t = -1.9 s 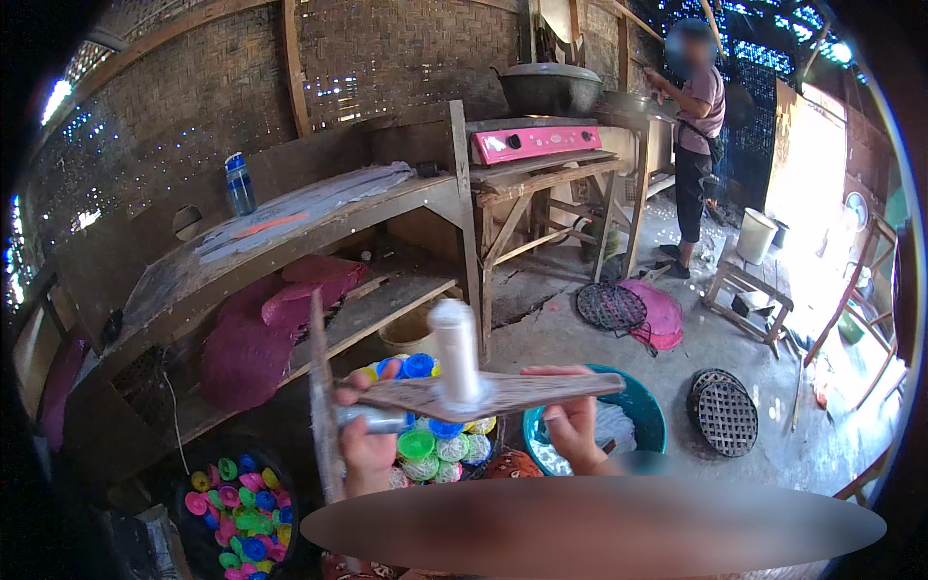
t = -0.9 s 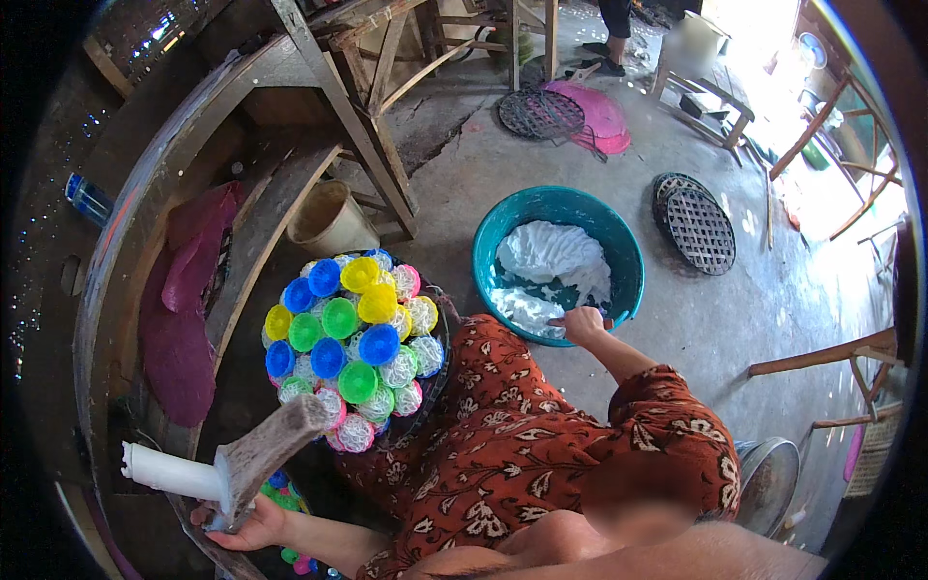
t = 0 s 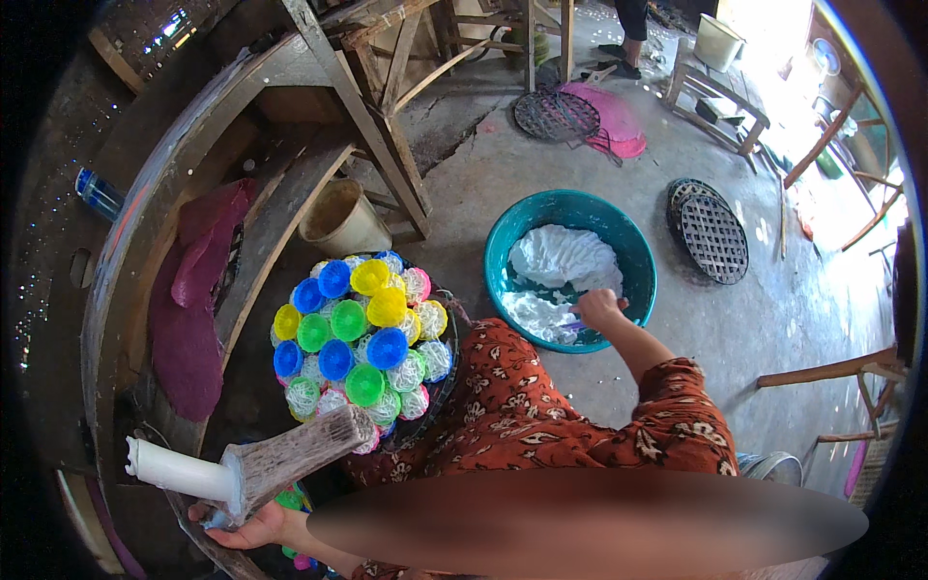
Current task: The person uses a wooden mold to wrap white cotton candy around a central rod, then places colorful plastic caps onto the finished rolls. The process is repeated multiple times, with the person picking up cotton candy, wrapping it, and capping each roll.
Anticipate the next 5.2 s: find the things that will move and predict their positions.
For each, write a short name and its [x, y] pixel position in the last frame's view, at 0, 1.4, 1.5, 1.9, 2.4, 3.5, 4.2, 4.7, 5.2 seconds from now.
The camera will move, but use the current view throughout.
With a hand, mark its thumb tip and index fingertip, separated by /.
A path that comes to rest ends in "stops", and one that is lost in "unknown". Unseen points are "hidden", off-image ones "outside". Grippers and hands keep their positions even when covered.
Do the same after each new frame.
wooden press handle with white plunger: [254, 468] [486, 477] [494, 480] [517, 482] [522, 456] [487, 472] [487, 475] [486, 474] [490, 462]
wooden press handle with metal cylinder: [207, 519] [497, 441] [512, 440] [489, 436] [460, 389] [432, 429] [482, 427] [393, 426] [437, 431]
wooden-handled spatula: [568, 309] [609, 378] [617, 372] [615, 511] [542, 456] [503, 442] [516, 453] [518, 410] [480, 376]
scoop of white dough: [539, 312] [543, 340] [547, 340] [488, 330] [463, 297] [439, 327] [481, 331] [395, 312] [444, 317]
left hand: [214, 535]/[190, 510] [502, 450]/[486, 406] [511, 451]/[493, 408] [499, 447]/[480, 416] [462, 399]/[450, 368] [433, 432]/[420, 405] [482, 436]/[458, 411] [413, 424]/[409, 402] [425, 432]/[416, 401]
right hand: [571, 317]/[587, 314] [664, 433]/[637, 410] [688, 423]/[667, 389] [568, 553]/[544, 568] [652, 539]/[680, 506] [599, 511]/[612, 497] [540, 503]/[557, 478] [589, 496]/[586, 485] [542, 446]/[549, 429]

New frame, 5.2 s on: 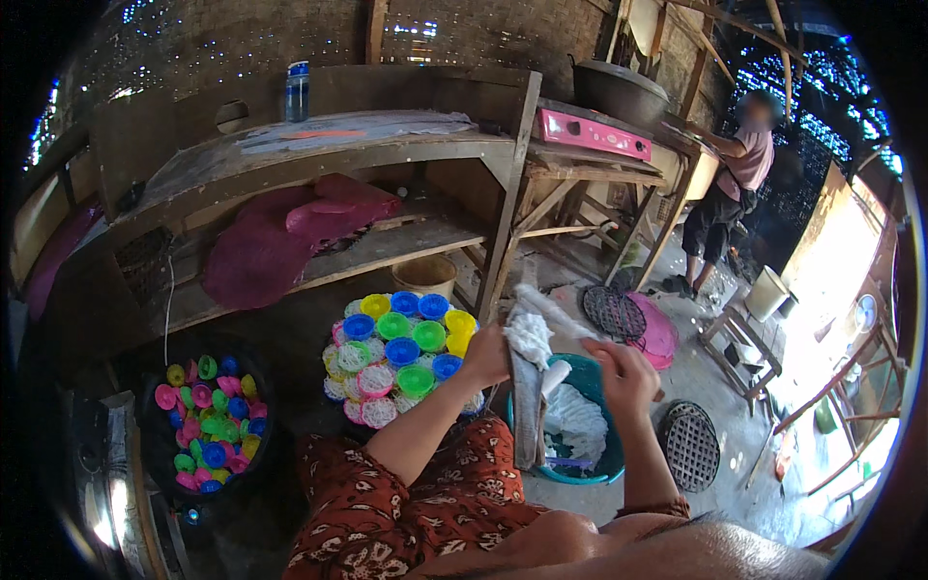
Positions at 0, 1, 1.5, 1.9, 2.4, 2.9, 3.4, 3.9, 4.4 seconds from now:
wooden press handle with white plunger: [542, 399] [421, 365] [368, 335] [366, 249] [261, 275] [321, 264] [308, 271] [310, 291] [296, 299]
wooden press handle with metal cylinder: [526, 360] [317, 292] [282, 239] [278, 308] [274, 318] [274, 290] [298, 301] [300, 314] [290, 320]
wooden-handled spatula: [576, 328] [564, 438] hidden hidden hidden hidden [550, 452] stops
scoop of white dough: [528, 336] hidden hidden [285, 317] hidden hidden hidden hidden hidden
left hand: [524, 353]/[525, 337] [351, 310]/[353, 282] [304, 307]/[300, 251] [295, 334]/[297, 282] [290, 335]/[289, 301] [246, 284]/[262, 233] [226, 233]/[250, 218] [231, 259]/[248, 255] [219, 261]/[235, 261]
right hand: [599, 362]/[605, 354] [561, 435]/[569, 428] [444, 316]/[369, 345] [358, 277]/[384, 223] [292, 354]/[253, 284] [346, 331]/[340, 340] [358, 294]/[363, 320] [346, 309]/[362, 335] [328, 320]/[350, 335]

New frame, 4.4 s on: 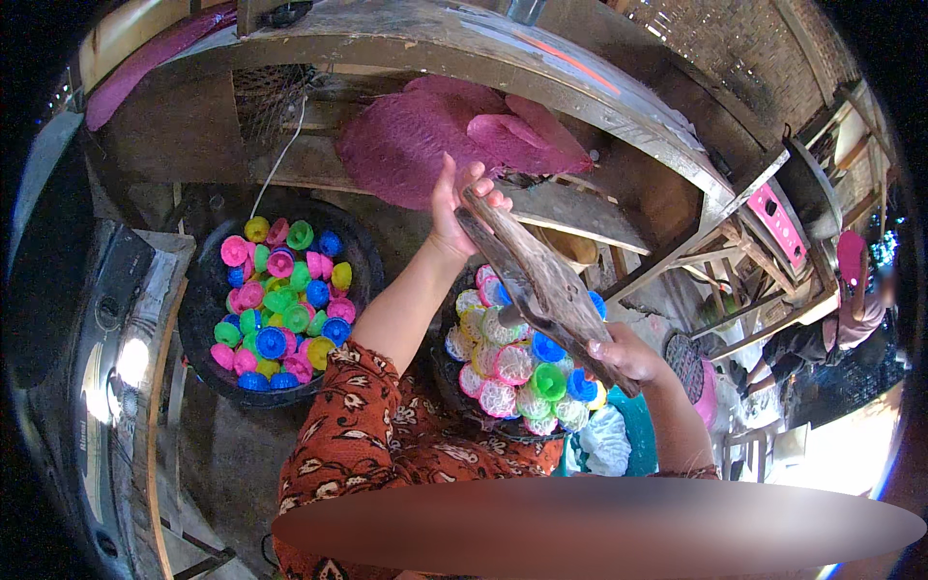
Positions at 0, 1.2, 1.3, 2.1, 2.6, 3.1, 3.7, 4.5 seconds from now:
wooden press handle with white plunger: [551, 286] [622, 304] [621, 302] [601, 310] [602, 311] [660, 298] [493, 335] [470, 353]
wooden press handle with metal cylinder: [528, 304] [606, 323] [601, 320] [584, 323] [586, 327] [637, 309] [516, 392] [496, 399]
left hand: [439, 156]/[471, 174] [548, 190]/[565, 198] [542, 190]/[558, 199] [528, 186]/[547, 203] [534, 185]/[555, 202] [621, 275]/[642, 261] [519, 300]/[520, 318] [489, 310]/[491, 328]
right hand: [591, 346]/[574, 347] [660, 332]/[636, 373] [654, 334]/[632, 373] [632, 342]/[625, 367] [632, 353]/[624, 369] [674, 359]/[649, 352] [620, 361]/[617, 360] [624, 338]/[626, 336]

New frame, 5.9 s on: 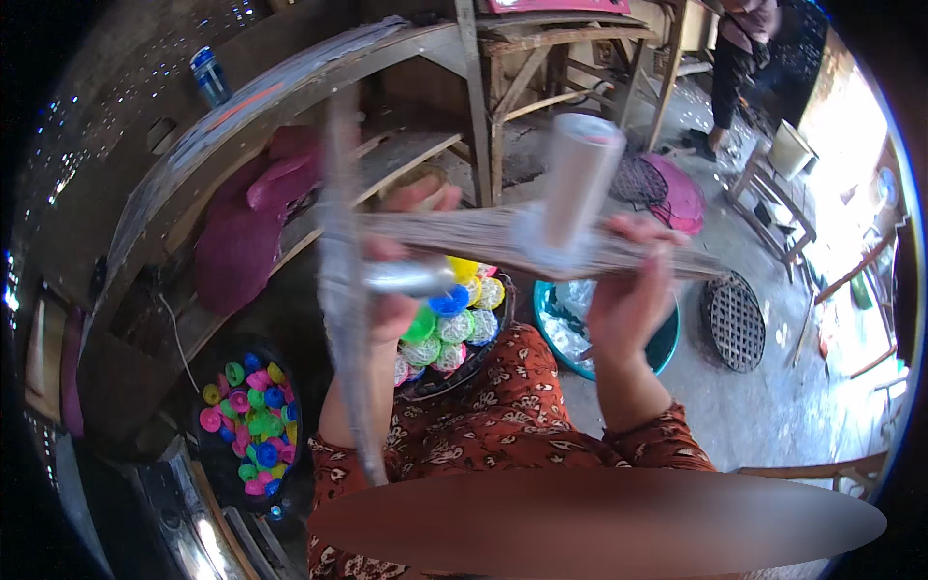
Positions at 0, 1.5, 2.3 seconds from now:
wooden press handle with white plunger: [551, 242] [395, 285] [543, 348]
wooden press handle with metal cylinder: [351, 283] [260, 282] [579, 311]
wooden-handled spatula: hidden [599, 327] [690, 310]
left hand: [379, 280]/[383, 236] [241, 311]/[273, 257] [582, 311]/[573, 285]
right hand: [655, 255]/[660, 235] [591, 331]/[602, 344] [714, 305]/[700, 277]

